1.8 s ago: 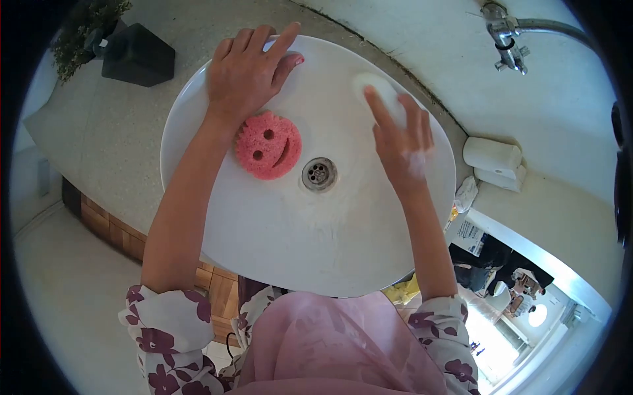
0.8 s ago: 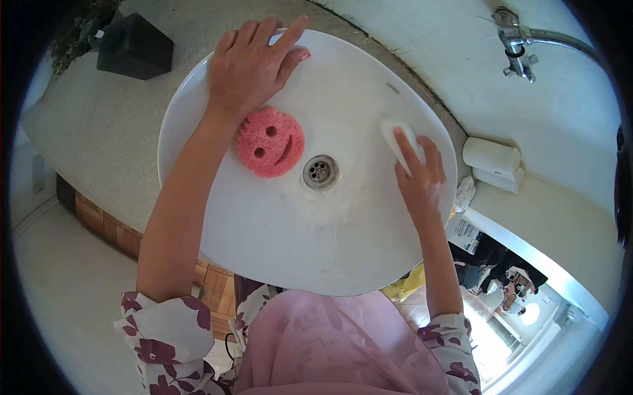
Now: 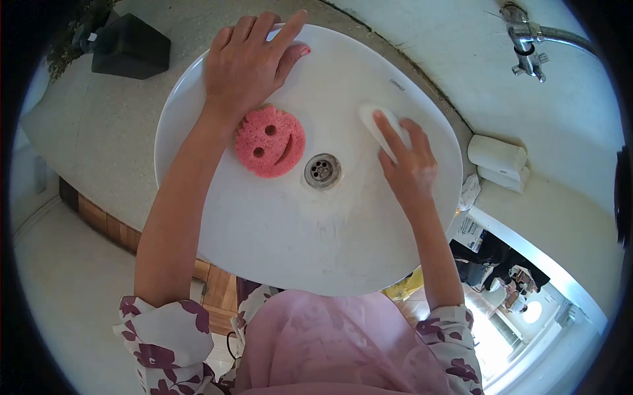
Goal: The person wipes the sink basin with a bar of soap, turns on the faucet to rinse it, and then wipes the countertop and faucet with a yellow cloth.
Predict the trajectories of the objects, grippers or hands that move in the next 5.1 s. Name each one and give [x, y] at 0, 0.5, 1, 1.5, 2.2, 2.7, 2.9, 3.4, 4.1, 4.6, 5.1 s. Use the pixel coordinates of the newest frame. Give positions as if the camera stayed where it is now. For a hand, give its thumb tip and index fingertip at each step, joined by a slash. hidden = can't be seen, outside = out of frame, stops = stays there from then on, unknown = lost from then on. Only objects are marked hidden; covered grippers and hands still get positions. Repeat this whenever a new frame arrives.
white rectangular cleaning block: [381, 126] [385, 166] [390, 172] [393, 163] [402, 121] [427, 141] [397, 110] [384, 93] [386, 173] [357, 162] [339, 150]
right hand: [389, 154]/[379, 119] [384, 183]/[378, 149] [387, 186]/[385, 152] [393, 178]/[387, 145] [406, 149]/[399, 116] [424, 155]/[418, 127] [407, 137]/[397, 107] [399, 124]/[386, 93] [387, 187]/[386, 151] [360, 183]/[354, 146] [347, 175]/[341, 137]

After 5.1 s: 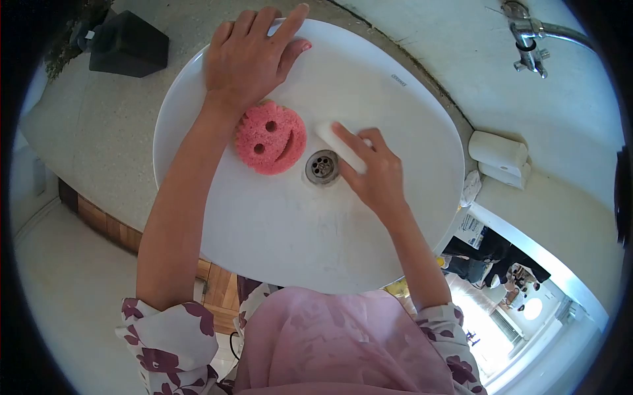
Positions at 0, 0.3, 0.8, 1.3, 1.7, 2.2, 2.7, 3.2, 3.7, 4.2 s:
white rectangular cleaning block: [340, 146] [367, 176] [352, 155] [357, 136] [370, 138] [374, 126] [379, 130] [424, 140] [434, 131] [399, 165]
right hand: [349, 171]/[343, 133] [365, 191]/[360, 155] [353, 175]/[348, 137] [361, 161]/[358, 122] [373, 159]/[367, 122] [388, 151]/[372, 123] [388, 153]/[381, 117] [420, 158]/[418, 124] [425, 148]/[428, 115] [399, 178]/[402, 143]

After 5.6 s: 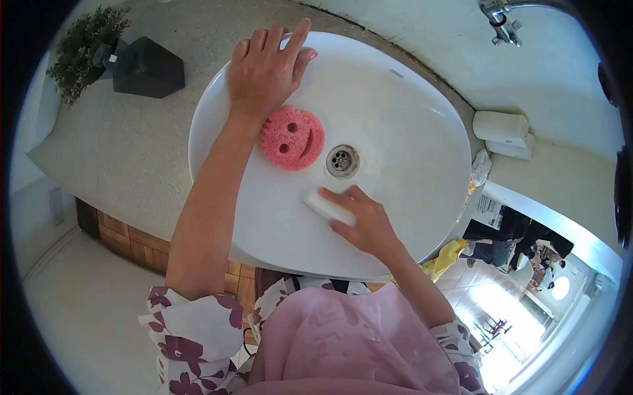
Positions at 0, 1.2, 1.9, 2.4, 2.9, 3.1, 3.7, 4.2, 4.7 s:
white rectangular cleaning block: [328, 206] [393, 269] [368, 244] [385, 237] [425, 226] stops
chrome faucet handle: [508, 34] [508, 34] [508, 34] [508, 34] [508, 34] [496, 26] [502, 24] [481, 23] [481, 23]
left hand: [310, 51]/[307, 24] [309, 52]/[307, 24] [308, 51]/[306, 21] [316, 53]/[316, 15] [397, 103]/[390, 89] [368, 115]/[365, 101] [342, 95]/[339, 86] [351, 144]/[359, 139] [349, 109]/[362, 111]
right hand: [338, 227]/[326, 193] [395, 281]/[384, 251] [376, 256]/[365, 227] [372, 241]/[366, 212] [517, 71]/[500, 59] [510, 21]/[490, 14] [502, 38]/[521, 27] [364, 138]/[352, 145] [374, 115]/[359, 113]

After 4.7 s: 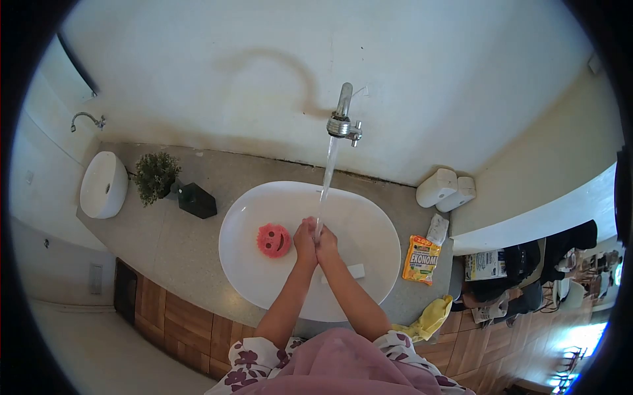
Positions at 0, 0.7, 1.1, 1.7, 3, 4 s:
white rectangular cleaning block: [352, 272] [352, 272] [352, 272] [352, 272] [352, 272] [338, 275]
left hand: [302, 219]/[312, 218] [300, 242]/[307, 237] [303, 246]/[309, 242] [289, 260]/[295, 254] [293, 260]/[294, 260] [295, 253]/[285, 226]
right hand: [320, 219]/[312, 220] [326, 239]/[318, 237] [315, 245]/[309, 241] [319, 294]/[313, 298] [347, 127]/[350, 121] [346, 286]/[347, 264]

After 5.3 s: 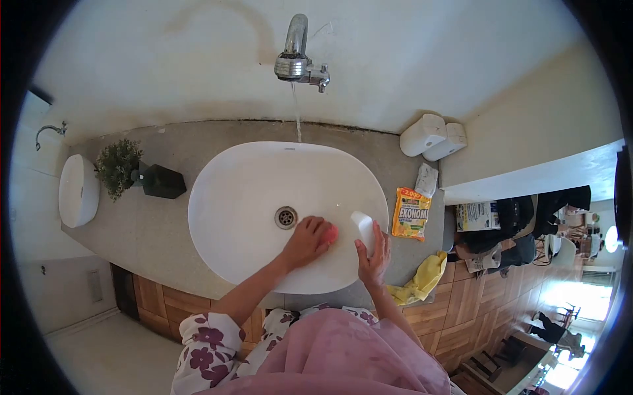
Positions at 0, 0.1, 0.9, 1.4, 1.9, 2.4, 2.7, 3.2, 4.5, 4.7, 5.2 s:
white rectangular cleaning block: [363, 229] [364, 229] [363, 229] [364, 229] [332, 253] [315, 268] [302, 252] [312, 276] [308, 282] [284, 260] [293, 267]
pink smiley-face sponge: [323, 235] [323, 245] [248, 242] [318, 246] [282, 256] [254, 235] stops
left hand: [327, 243]/[329, 223] [327, 254]/[328, 235] [250, 251]/[254, 231] [320, 256]/[323, 235] [284, 266]/[287, 245] [258, 254]/[252, 230] [246, 262]/[240, 246] stops
right hand: [358, 242]/[376, 222] [358, 241]/[376, 222] [357, 241]/[375, 222] [358, 241]/[375, 222] [339, 268]/[336, 249] [318, 277]/[313, 262] [307, 266]/[304, 252] [315, 281]/[308, 269] [312, 287]/[301, 274] [297, 271]/[287, 258] [304, 274]/[296, 263]

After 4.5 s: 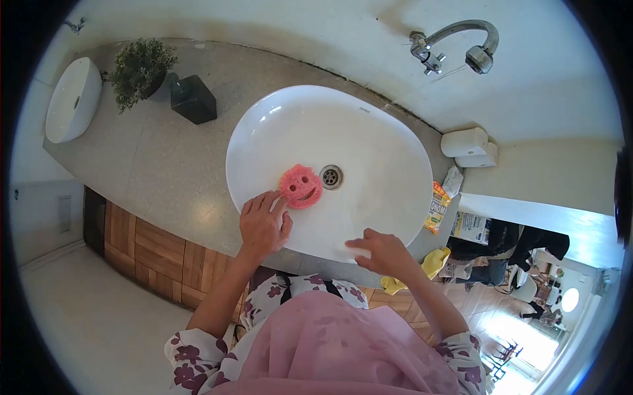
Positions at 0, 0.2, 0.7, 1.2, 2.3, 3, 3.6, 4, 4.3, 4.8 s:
white rectangular cleaning block: [353, 250] [328, 221] [338, 231] [356, 244] [342, 214] [358, 241] [346, 211] [347, 212] [359, 247] [355, 236]
right hand: [356, 255]/[346, 240] [339, 236]/[331, 220] [349, 241]/[340, 227] [359, 251]/[350, 238] [349, 232]/[341, 217] [366, 246]/[354, 233] [355, 225]/[346, 210] [353, 226]/[346, 210] [365, 253]/[355, 237] [355, 242]/[350, 225]

